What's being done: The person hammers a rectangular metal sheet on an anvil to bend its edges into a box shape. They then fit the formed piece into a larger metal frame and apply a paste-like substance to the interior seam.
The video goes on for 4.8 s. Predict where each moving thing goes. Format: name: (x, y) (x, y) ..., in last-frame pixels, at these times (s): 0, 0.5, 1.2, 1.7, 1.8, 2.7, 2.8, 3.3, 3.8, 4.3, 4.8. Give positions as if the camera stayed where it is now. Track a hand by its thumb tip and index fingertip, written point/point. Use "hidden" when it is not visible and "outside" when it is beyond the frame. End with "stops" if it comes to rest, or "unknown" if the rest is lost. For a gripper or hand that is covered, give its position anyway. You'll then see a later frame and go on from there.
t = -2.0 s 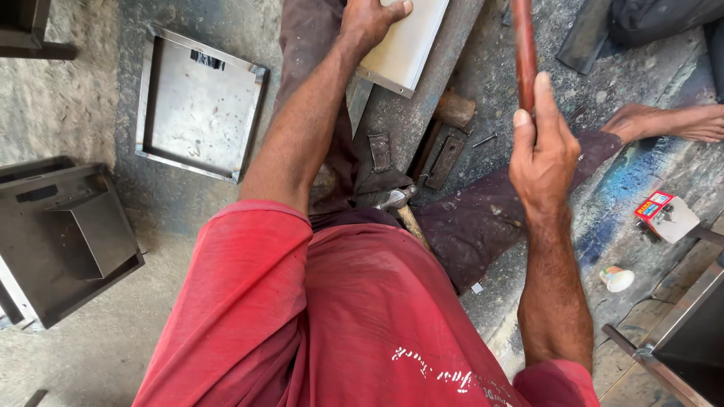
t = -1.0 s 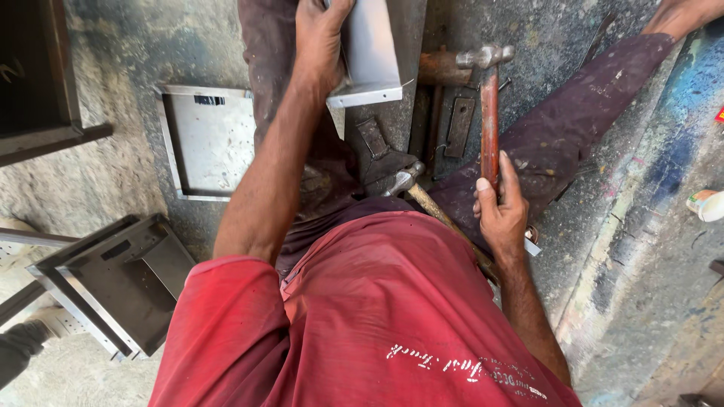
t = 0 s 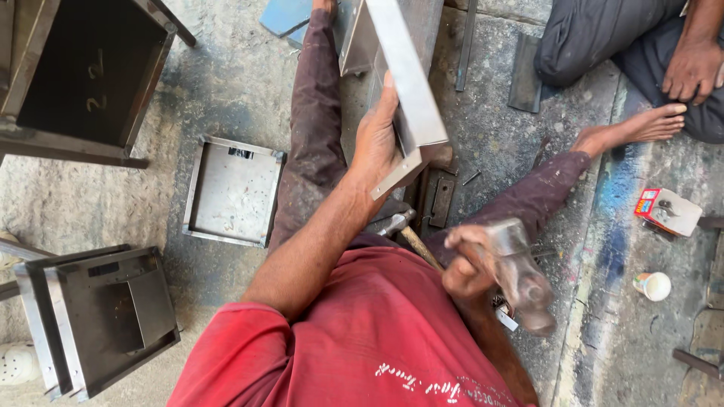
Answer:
small folded sheet-metal box: (398, 90) (395, 105) (385, 111) (358, 63) (362, 64) (352, 114) (351, 115) (352, 116) (350, 107) (349, 93) (349, 89)
red-handled ball-peen hammer: (492, 262) (489, 256) (552, 265) (522, 228) (514, 221) (405, 185) (419, 194) (453, 216) stops
left hand: (388, 81)/(416, 87) (385, 100)/(411, 94) (348, 95)/(337, 64) (338, 74)/(326, 55) (352, 84)/(335, 67) (349, 128)/(340, 119) (348, 128)/(339, 118) (348, 130)/(341, 122) (345, 124)/(339, 116) (330, 108)/(337, 101) (318, 105)/(348, 86)
right hand: (464, 248)/(457, 230) (469, 269)/(477, 247) (522, 293)/(507, 270) (501, 259)/(492, 248) (496, 253)/(490, 244) (424, 218)/(422, 192) (431, 228)/(434, 201) (454, 248)/(464, 226) stops

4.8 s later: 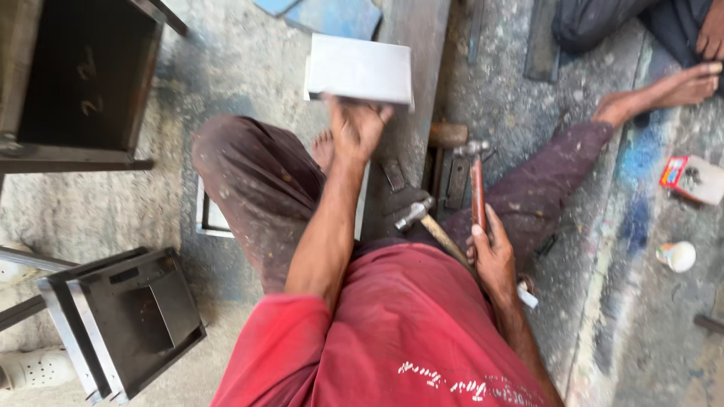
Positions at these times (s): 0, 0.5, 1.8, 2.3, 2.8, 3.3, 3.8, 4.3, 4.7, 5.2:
small folded sheet-metal box: (359, 70) (367, 87) (357, 89) (357, 87) (358, 85) (360, 84) (360, 84) (361, 75) (418, 65) (452, 139)
red-handled ball-peen hammer: (477, 194) (465, 163) (423, 98) (420, 98) (423, 127) (423, 135) (426, 124) (433, 152) (468, 227) (468, 227)
left hand: (328, 90)/(358, 66) (366, 104)/(363, 100) (367, 114)/(360, 123) (369, 109)/(364, 113) (371, 110)/(358, 106) (371, 109)/(362, 106) (371, 109)/(360, 106) (372, 105)/(357, 89) (381, 96)/(386, 76) (405, 148)/(442, 109)
right hand: (475, 228)/(484, 206) (463, 207)/(474, 184) (425, 148)/(434, 125) (426, 149)/(434, 122) (433, 170)/(439, 145) (439, 178)/(443, 154) (437, 169)/(443, 145) (445, 181)/(447, 160) (458, 173)/(475, 145) (442, 170)/(435, 159)

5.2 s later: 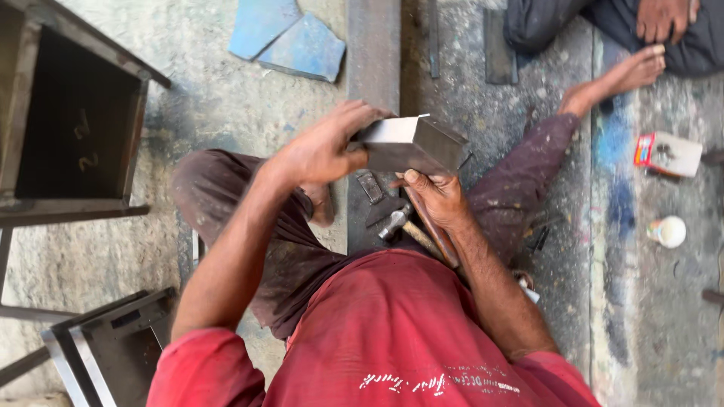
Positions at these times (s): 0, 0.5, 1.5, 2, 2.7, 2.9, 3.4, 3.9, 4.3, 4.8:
small folded sheet-metal box: (409, 144) (423, 184) (396, 157) (354, 161) (355, 160) (355, 159) (355, 156) (351, 137) (351, 136) (354, 128)
red-handled ball-peen hammer: (428, 220) (428, 220) (428, 220) (443, 170) (363, 110) (365, 113) (405, 108) (422, 140) (423, 150) (471, 183)
left hand: (363, 156)/(390, 117) (397, 206)/(412, 160) (384, 143)/(382, 120) (352, 126)/(340, 134) (353, 129)/(347, 138) (353, 128)/(347, 137) (360, 127)/(350, 130) (373, 142)/(360, 123) (372, 144)/(361, 123) (360, 134)/(345, 124)
right hand: (410, 175)/(402, 165) (427, 199)/(425, 187) (433, 189)/(427, 184) (455, 207)/(463, 189) (411, 148)/(401, 120) (412, 147)/(403, 118) (435, 146)/(436, 117) (447, 186)/(449, 158) (448, 190)/(447, 161) (458, 193)/(469, 173)

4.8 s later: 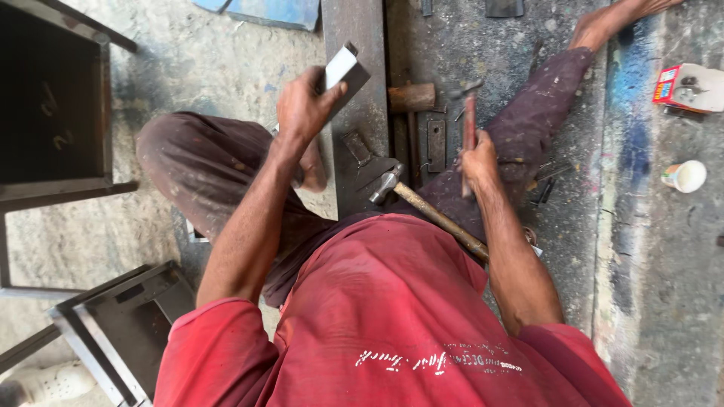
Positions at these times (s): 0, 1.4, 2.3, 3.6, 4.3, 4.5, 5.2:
small folded sheet-metal box: (336, 81) (548, 105) (522, 121) (187, 119) (258, 172) (259, 167) (260, 175)
ball-peen hammer with pale wooden handle: (439, 218) (439, 218) (439, 218) (439, 218) (439, 218) (441, 225) (447, 241)
large square metal frame panel with black latch: (197, 233) (197, 233) (184, 203) (70, 195) (173, 164) (223, 135) (249, 107)
dark wide-bladed steel chisel: (365, 162) (365, 162) (365, 162) (365, 162) (365, 162) (383, 150) (431, 117)
left hand: (343, 88)/(327, 78) (251, 220)/(254, 233) (244, 229)/(238, 229) (141, 220)/(158, 209) (171, 235)/(188, 214) (187, 227)/(205, 210) (201, 224)/(213, 204)
right hand: (456, 147)/(468, 124) (565, 117)/(564, 86) (531, 141)/(539, 110) (241, 98)/(206, 46) (395, 121)/(397, 100) (358, 164)/(371, 145) (418, 211)/(418, 207)

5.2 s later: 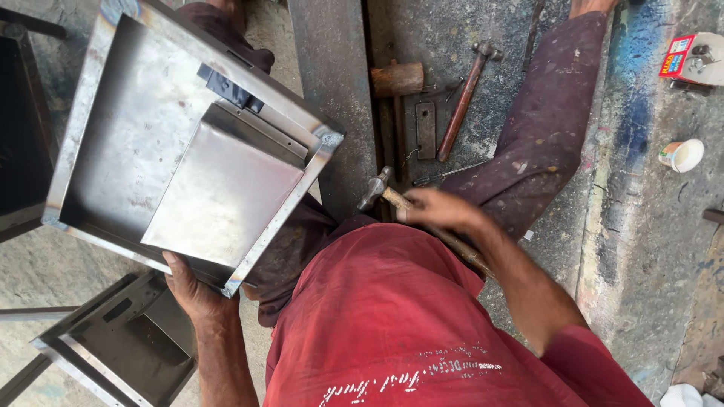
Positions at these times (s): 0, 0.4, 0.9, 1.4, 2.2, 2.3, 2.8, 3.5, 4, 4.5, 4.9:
small folded sheet-metal box: (226, 187) (225, 188) (221, 173) (224, 178) (341, 158) (348, 157) (353, 163) (387, 163) (436, 171) (428, 173) (407, 160)
ball-peen hammer with pale wooden handle: (436, 230) (467, 114) (474, 71) (457, 182) (457, 182) (457, 182) (457, 182) hidden hidden hidden hidden
large square metal frame panel with black latch: (190, 147) (189, 145) (190, 137) (178, 123) (327, 109) (333, 107) (331, 117) (383, 112) (433, 148) (420, 153) (400, 141)
dark wide-bladed steel chisel: (417, 98) (441, 74) (440, 86) (440, 86) hidden hidden hidden hidden hidden hidden hidden
left hand: (166, 255)/(178, 223) (167, 254)/(179, 225) (170, 243)/(181, 218) (144, 265)/(152, 223) (226, 188)/(224, 138) (238, 192)/(235, 142) (249, 196)/(247, 147) (285, 187)/(282, 143) (322, 171)/(332, 126) (311, 162)/(319, 118) (292, 158)/(299, 115)
right hand: (404, 201)/(405, 193) (451, 92)/(455, 76) (447, 114)/(459, 97) (569, 153)/(566, 131) (658, 287)/(656, 276) (717, 272)/(710, 262) (678, 209)/(663, 203) (621, 185)/(606, 158) (552, 227)/(557, 201) (549, 223)/(556, 201) (531, 199)/(533, 179)

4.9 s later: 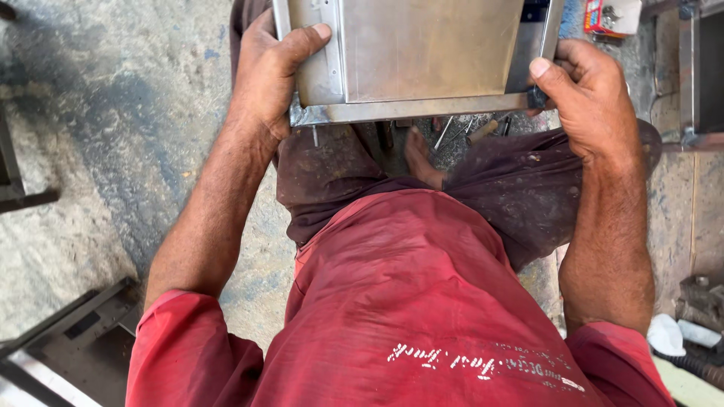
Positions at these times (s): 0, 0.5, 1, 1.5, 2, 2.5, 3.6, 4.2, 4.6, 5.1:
small folded sheet-metal box: (424, 43) (425, 105) (389, 137) (397, 128) (394, 133) (400, 132) (389, 125) (388, 125) (388, 125) (400, 119)
large square metal frame panel with black latch: (416, 25) (440, 50) (389, 83) (401, 75) (397, 78) (398, 76) (398, 76) (398, 76) (398, 76) (404, 70)
left hand: (322, 37)/(318, 9) (328, 70)/(319, 73) (285, 118)/(276, 135) (351, 117)/(332, 82) (380, 133)/(378, 87) (384, 134)/(385, 87) (387, 167)/(410, 112) (395, 184)/(413, 124) (398, 178)/(413, 128) (401, 151)/(414, 117)
right hand: (536, 67)/(531, 59) (504, 127)/(512, 113) (478, 141)/(492, 119) (474, 147)/(485, 123) (455, 166)/(451, 155) (455, 167)/(452, 157) (455, 169)/(452, 161) (464, 162)/(457, 152) (487, 96)/(531, 55) (415, 7)/outside

